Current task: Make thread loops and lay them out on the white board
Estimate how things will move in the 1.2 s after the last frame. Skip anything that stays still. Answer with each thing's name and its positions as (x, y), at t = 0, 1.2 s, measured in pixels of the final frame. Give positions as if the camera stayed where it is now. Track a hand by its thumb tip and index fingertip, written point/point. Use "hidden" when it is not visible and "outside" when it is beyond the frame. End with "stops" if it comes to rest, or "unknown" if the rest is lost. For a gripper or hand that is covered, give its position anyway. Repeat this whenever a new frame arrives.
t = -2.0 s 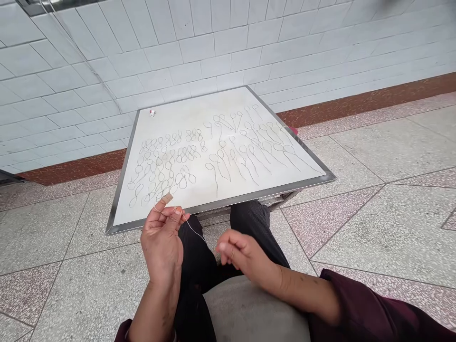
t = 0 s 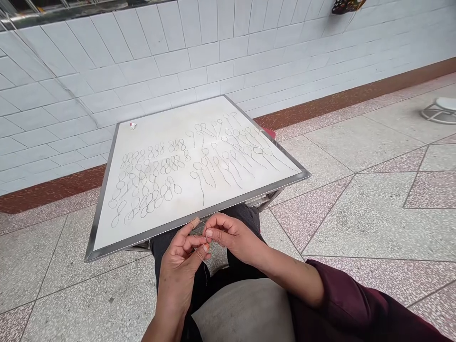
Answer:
right hand: (204, 231)/(207, 238) (208, 219)/(211, 224)

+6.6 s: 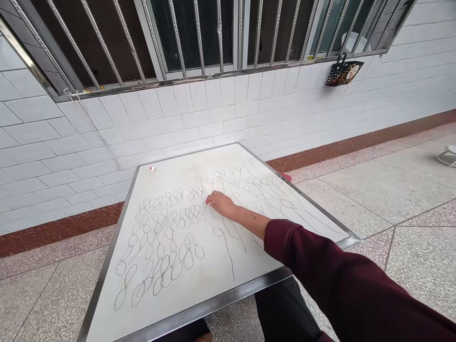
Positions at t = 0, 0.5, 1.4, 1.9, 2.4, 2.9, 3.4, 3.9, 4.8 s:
thin looped thread: (207, 202) (206, 203) outside outside outside outside outside outside outside
right hand: (212, 205)/(208, 206) (207, 210)/(207, 207) (239, 332)/(228, 334) outside outside outside outside outside outside

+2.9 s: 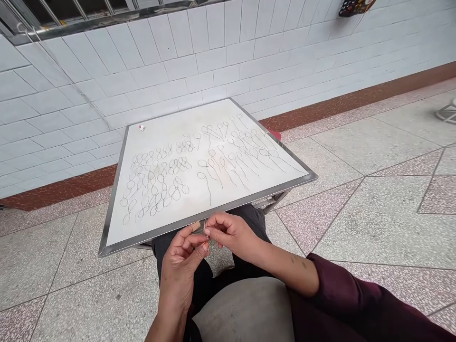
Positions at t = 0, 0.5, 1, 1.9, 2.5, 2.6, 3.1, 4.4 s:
left hand: (207, 240)/(198, 224) (202, 237)/(198, 225) (203, 238)/(201, 226) (204, 240)/(198, 227) (193, 234)/(201, 227) (192, 234)/(202, 227) (188, 234)/(198, 228) (198, 240)/(190, 228)
right hand: (205, 232)/(208, 236) (205, 231)/(209, 235) (204, 231)/(209, 235) (202, 238)/(206, 238) (206, 243)/(203, 243) (207, 244)/(202, 243) (211, 227)/(206, 231) (201, 241)/(201, 238)

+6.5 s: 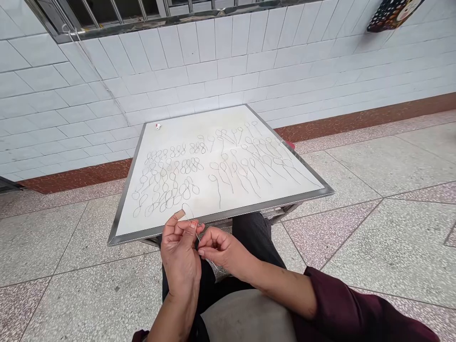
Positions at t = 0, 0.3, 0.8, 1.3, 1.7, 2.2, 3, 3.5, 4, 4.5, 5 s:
thin looped thread: (197, 236) (195, 241) (197, 244) (215, 247) (210, 246) (210, 238) (213, 239) (212, 240) (214, 243) (216, 241) (218, 242)
left hand: (195, 221)/(182, 213) (191, 221)/(178, 212) (194, 224)/(181, 214) (212, 230)/(197, 215) (211, 229)/(199, 218) (210, 228)/(198, 219) (211, 228)/(201, 220) (210, 226)/(199, 217) (213, 225)/(205, 218) stops
right hand: (195, 253)/(205, 250) (194, 262)/(202, 261) (208, 294)/(216, 293) (215, 229)/(214, 229) (215, 226)/(216, 232) (216, 223)/(216, 229) (213, 231)/(215, 229) (214, 233)/(216, 231) (217, 232)/(219, 230) (219, 229)/(220, 227) (222, 228)/(223, 228)

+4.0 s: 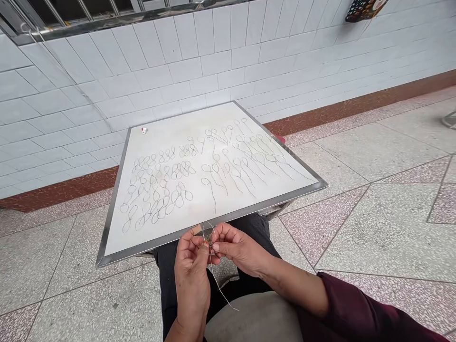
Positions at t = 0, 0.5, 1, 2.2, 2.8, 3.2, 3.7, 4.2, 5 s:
thin looped thread: (211, 258) (213, 255) (215, 257) (215, 258) (217, 252) (219, 251) (221, 253) (221, 257) (221, 258)
left hand: (208, 238)/(200, 229) (208, 237)/(197, 229) (211, 238)/(198, 227) (215, 245)/(202, 227) (219, 246)/(207, 228) (221, 245)/(213, 228) (221, 248)/(210, 228) stops
right hand: (213, 247)/(215, 242) (215, 242)/(216, 239) (218, 242)/(220, 240) (217, 248)/(218, 245) (221, 238)/(218, 232) (224, 237)/(220, 235) (226, 236)/(223, 239) (224, 235)/(219, 242) (226, 232)/(216, 245)

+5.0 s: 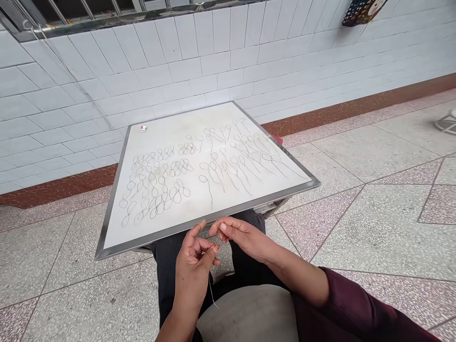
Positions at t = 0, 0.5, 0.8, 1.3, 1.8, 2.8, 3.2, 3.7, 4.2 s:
thin looped thread: (215, 249) (215, 255) (217, 262) (219, 267) (201, 250) (196, 240) (193, 241) stops
left hand: (217, 242)/(205, 223) (217, 243)/(206, 225) (220, 244)/(211, 225) (222, 247)/(214, 228) (199, 234)/(185, 220) (195, 232)/(182, 220) (186, 230)/(172, 218) (182, 229)/(169, 218) (180, 229)/(167, 217)
right hand: (220, 224)/(211, 236) (219, 233)/(211, 232) (219, 233)/(211, 232) (218, 233)/(209, 234) (198, 259)/(206, 246) (202, 244)/(194, 242) (201, 248)/(194, 248) (207, 259)/(199, 260) (208, 265)/(194, 255)

